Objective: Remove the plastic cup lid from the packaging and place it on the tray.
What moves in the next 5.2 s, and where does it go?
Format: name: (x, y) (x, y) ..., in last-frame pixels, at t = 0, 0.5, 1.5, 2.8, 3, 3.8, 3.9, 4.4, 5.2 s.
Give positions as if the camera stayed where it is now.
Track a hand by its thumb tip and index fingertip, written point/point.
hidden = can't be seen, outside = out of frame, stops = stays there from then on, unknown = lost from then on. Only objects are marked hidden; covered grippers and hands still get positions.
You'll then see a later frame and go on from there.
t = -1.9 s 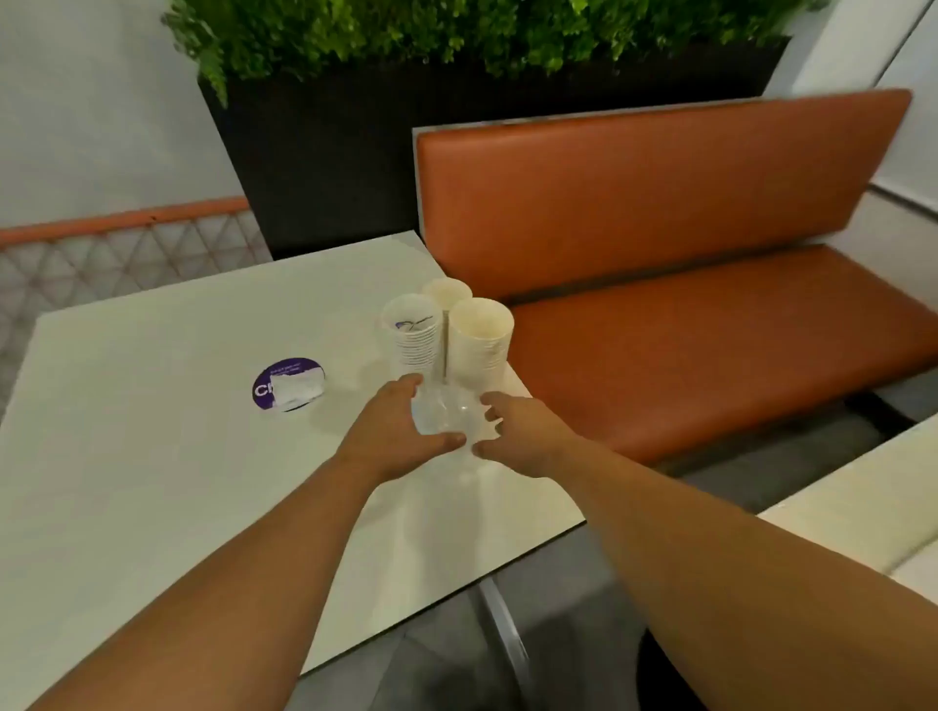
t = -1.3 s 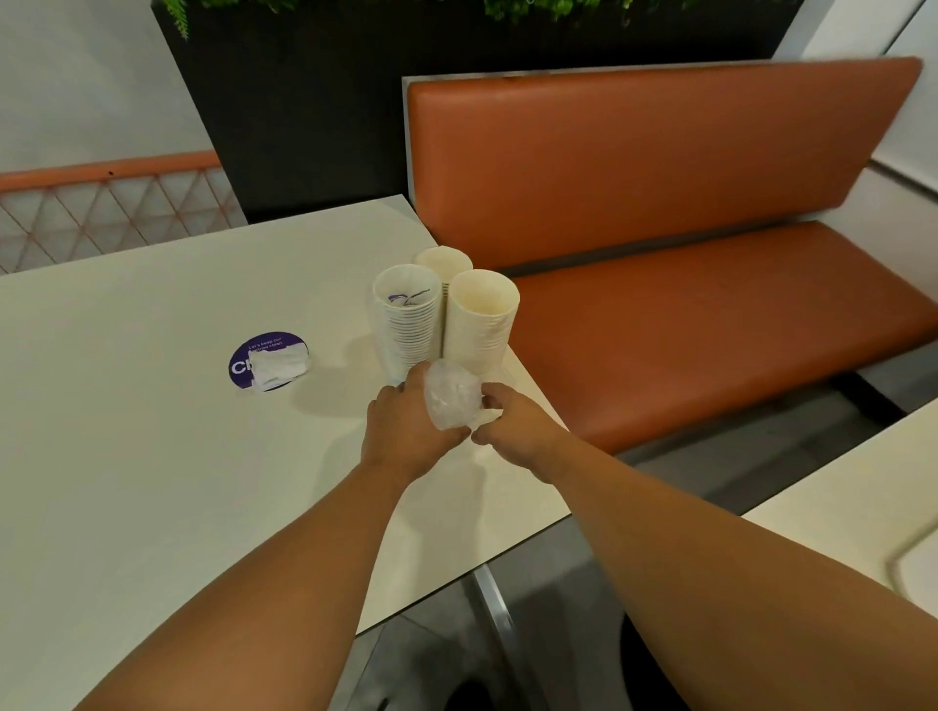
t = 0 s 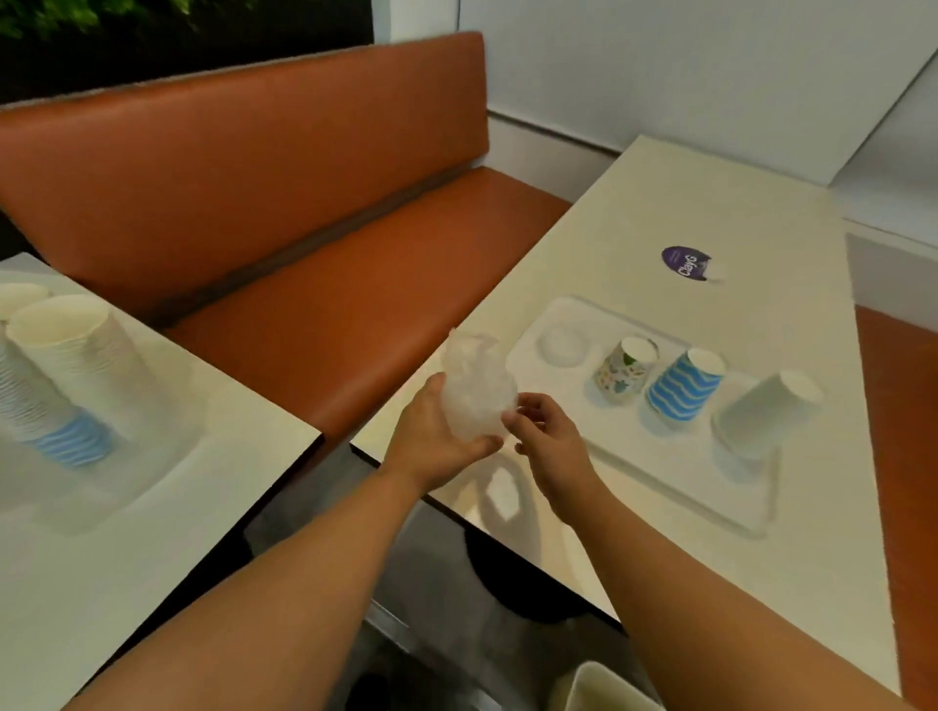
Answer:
stack of clear plastic lids: (478, 396) (509, 414) hidden (508, 413) stops
clear plastic lid bag: (476, 381) (509, 401) hidden (506, 400) stops
wrapped stack of white paper cups: (100, 374) (100, 374) (100, 374) (200, 289) (339, 306) (853, 509) (846, 504) (852, 526) (852, 526)
left hand: (506, 441)/(465, 374) (532, 455)/(485, 385) (122, 415)/(88, 410) (251, 387)/(184, 318) (397, 387)/(346, 319) (790, 594)/(746, 493) (779, 584)/(738, 496) (637, 565)/(622, 533) (15, 427)/outside
right hand: (501, 411)/(507, 405) (531, 487)/(547, 456) (123, 409)/(166, 348) (166, 374)/(223, 288) (318, 391)/(372, 298) (746, 551)/(803, 501) (737, 553)/(791, 506) (651, 619)/(678, 639) (87, 428)/(107, 386)

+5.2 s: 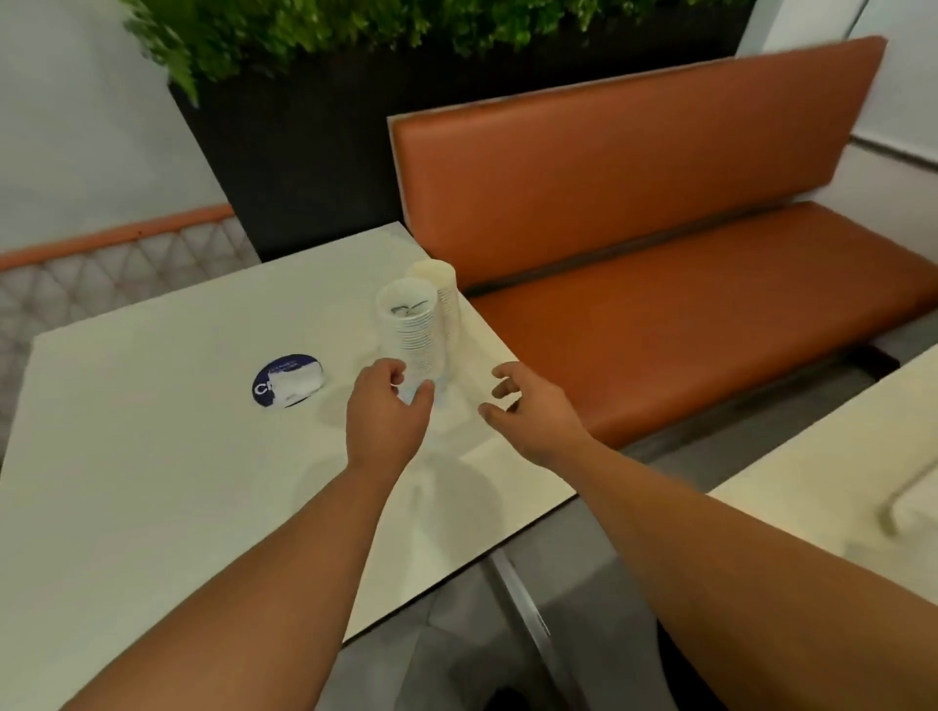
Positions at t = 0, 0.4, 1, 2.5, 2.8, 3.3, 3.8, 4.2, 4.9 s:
wrapped stack of blue wave paper cups: (412, 337) (413, 337) (442, 320) outside stops
stack of colorful patterned paper cups: (441, 298) (441, 298) (441, 298) (441, 298) (441, 298) (441, 298) (436, 303) (426, 287) (787, 473)
clear plastic cup sleeve: (441, 298) (441, 298) (441, 298) (441, 298) (441, 298) (441, 298) (436, 303) (426, 287) (787, 473)
left hand: (430, 384)/(405, 370) (442, 376)/(399, 349) (471, 378)/(429, 330) outside (882, 690)/(833, 680) (444, 343)/(391, 322) (464, 329)/(419, 298) (455, 319)/(412, 280) (807, 580)/(759, 437)
right hand: (477, 405)/(490, 370) (430, 371)/(448, 344) (433, 381)/(461, 338) outside outside (503, 423)/(519, 370) (452, 374)/(476, 341) (466, 371)/(480, 337) (683, 537)/(770, 438)

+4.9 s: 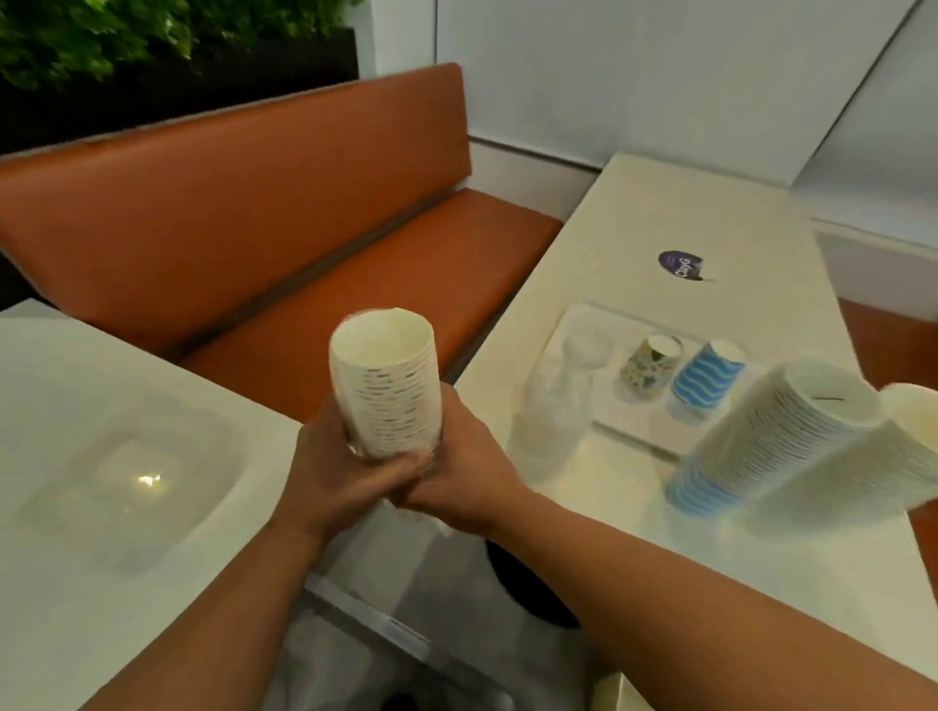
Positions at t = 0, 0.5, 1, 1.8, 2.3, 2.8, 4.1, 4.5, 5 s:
stack of clear plastic lids: (554, 410) (554, 410) (554, 410) (554, 410) (524, 380) (501, 336) (436, 287) (456, 267) (568, 309)
clear plastic lid bag: (554, 399) (554, 399) (554, 399) (554, 399) (532, 366) (504, 325) (490, 276) (512, 278) (579, 339)
stack of colorful patterned paper cups: (388, 388) (686, 457) (674, 418) (682, 403) stops
clear plastic cup sleeve: (388, 388) (686, 457) (674, 418) (682, 403) stops
left hand: (433, 456)/(384, 372) (680, 539)/(636, 463) (662, 491)/(630, 458) (540, 426)/(513, 399) (533, 393)/(523, 363) (490, 290)/(500, 314) (429, 252)/(434, 274) (461, 227)/(433, 240) (562, 252)/(556, 266)
right hand: (355, 475)/(390, 369) (635, 536)/(670, 449) (667, 579)/(672, 531) (521, 425)/(565, 355) (525, 349)/(554, 327) (515, 314)/(520, 305) (630, 222)/(625, 244) (558, 308)/(522, 298) (603, 309)/(566, 302)

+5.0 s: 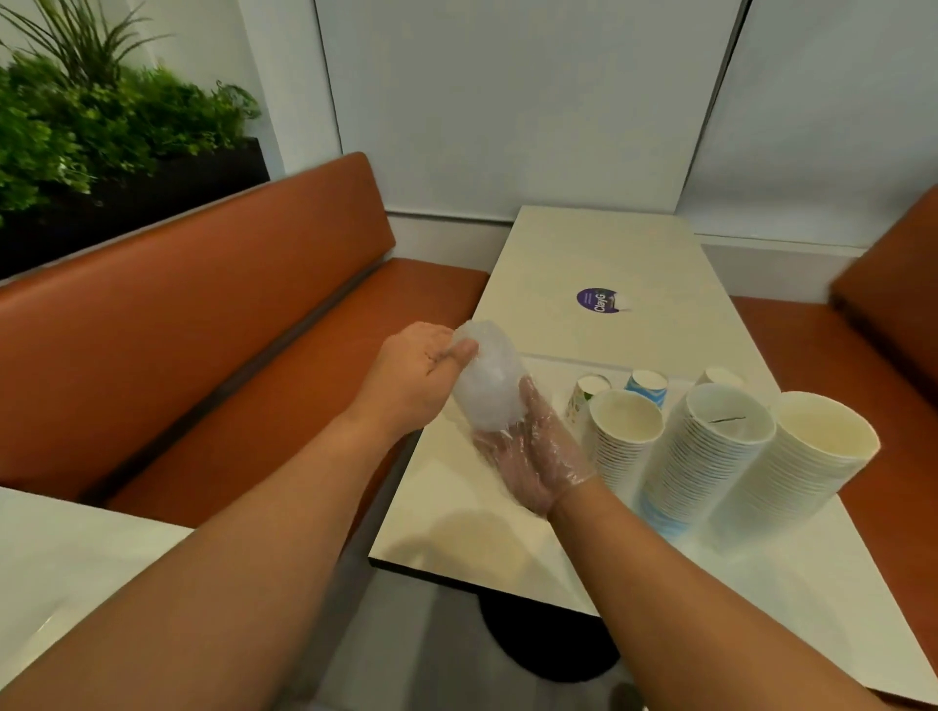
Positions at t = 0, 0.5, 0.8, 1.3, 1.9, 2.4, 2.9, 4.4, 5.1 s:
stack of clear plastic lids: (490, 384) (503, 424) (506, 429) (509, 445) (512, 451) (511, 451) (514, 440) (513, 475) (522, 474)
clear plastic lid bag: (506, 410) (514, 424) (509, 410) (509, 404) (504, 398) (503, 395) (503, 385) (432, 586) (441, 596)
left hand: (470, 338)/(470, 348) (500, 330)/(492, 358) (506, 310)/(492, 328) (514, 313)/(497, 320) (508, 310)/(496, 311) (509, 304)/(495, 309) (508, 299)/(489, 306) (506, 494)/(514, 452) (511, 490)/(520, 451)
right hand: (520, 378)/(488, 376) (540, 410)/(498, 413) (543, 414)/(501, 416) (549, 420)/(503, 427) (542, 441)/(507, 435) (528, 444)/(506, 436) (536, 427)/(508, 423) (515, 453)/(526, 479) (520, 459)/(529, 468)

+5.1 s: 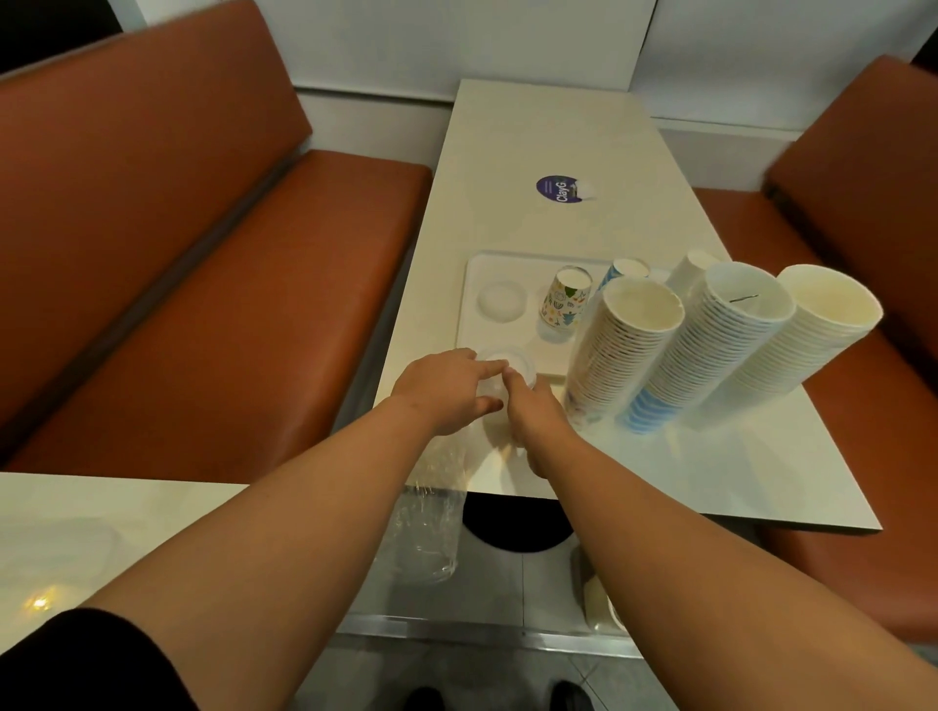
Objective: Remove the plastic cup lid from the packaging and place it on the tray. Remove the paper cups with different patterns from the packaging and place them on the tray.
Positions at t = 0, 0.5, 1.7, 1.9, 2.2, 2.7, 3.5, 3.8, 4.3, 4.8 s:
clear plastic lid bag: (432, 506) (412, 459) outside outside outside outside hidden hidden hidden hidden
stack of colorful patterned paper cups: (620, 349) (620, 349) (620, 349) (620, 349) (620, 349) (620, 349) (620, 349) (620, 349) (593, 234) (444, 234)
clear plastic cup sleeve: (620, 349) (620, 349) (620, 349) (620, 349) (620, 349) (620, 349) (620, 349) (620, 349) (593, 234) (444, 234)
left hand: (502, 395)/(505, 354) (477, 347)/(445, 302) outside outside outside outside (679, 373)/(660, 260) (667, 371)/(648, 255) (478, 240)/(431, 275) (385, 189)/(418, 224)
right hand: (510, 362)/(514, 370) (526, 392)/(531, 419) (141, 671)/(148, 624) outside outside outside/(77, 708) (554, 478)/(543, 459) (606, 466)/(614, 421) (534, 301)/(568, 241) (524, 243)/(570, 199)

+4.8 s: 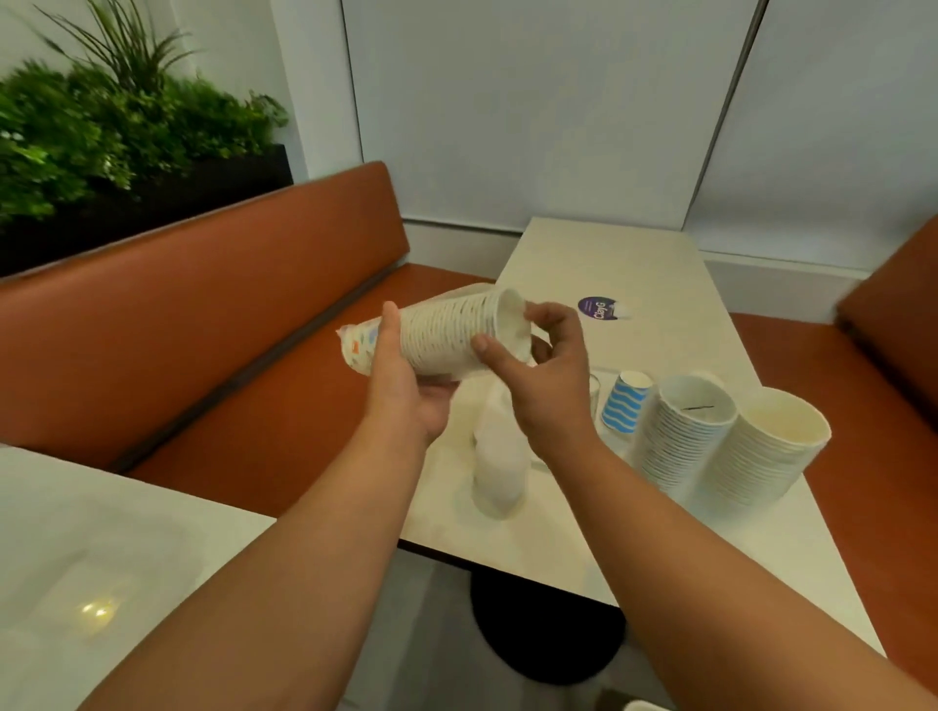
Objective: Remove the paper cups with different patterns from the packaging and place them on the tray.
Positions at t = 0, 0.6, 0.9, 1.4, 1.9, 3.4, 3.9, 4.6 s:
stack of colorful patterned paper cups: (440, 333) (351, 318) (317, 318) (345, 338) (337, 342) (502, 407) (509, 413) (527, 438)
clear plastic cup sleeve: (440, 333) (387, 323) (369, 320) (378, 340) (386, 342) (480, 322) (463, 278) (512, 357)
left hand: (403, 301)/(429, 325) (380, 277)/(389, 302) (348, 273)/(340, 301) (375, 297)/(364, 324) (366, 293)/(356, 328) (482, 203)/(448, 203) (438, 214)/(446, 222) (532, 406)/(520, 363)
right hand: (474, 342)/(517, 317) (509, 347)/(498, 351) (519, 360)/(513, 385) (458, 349)/(468, 335) (467, 355)/(476, 351) (543, 430)/(500, 430) (554, 442)/(510, 439) (556, 446)/(529, 459)

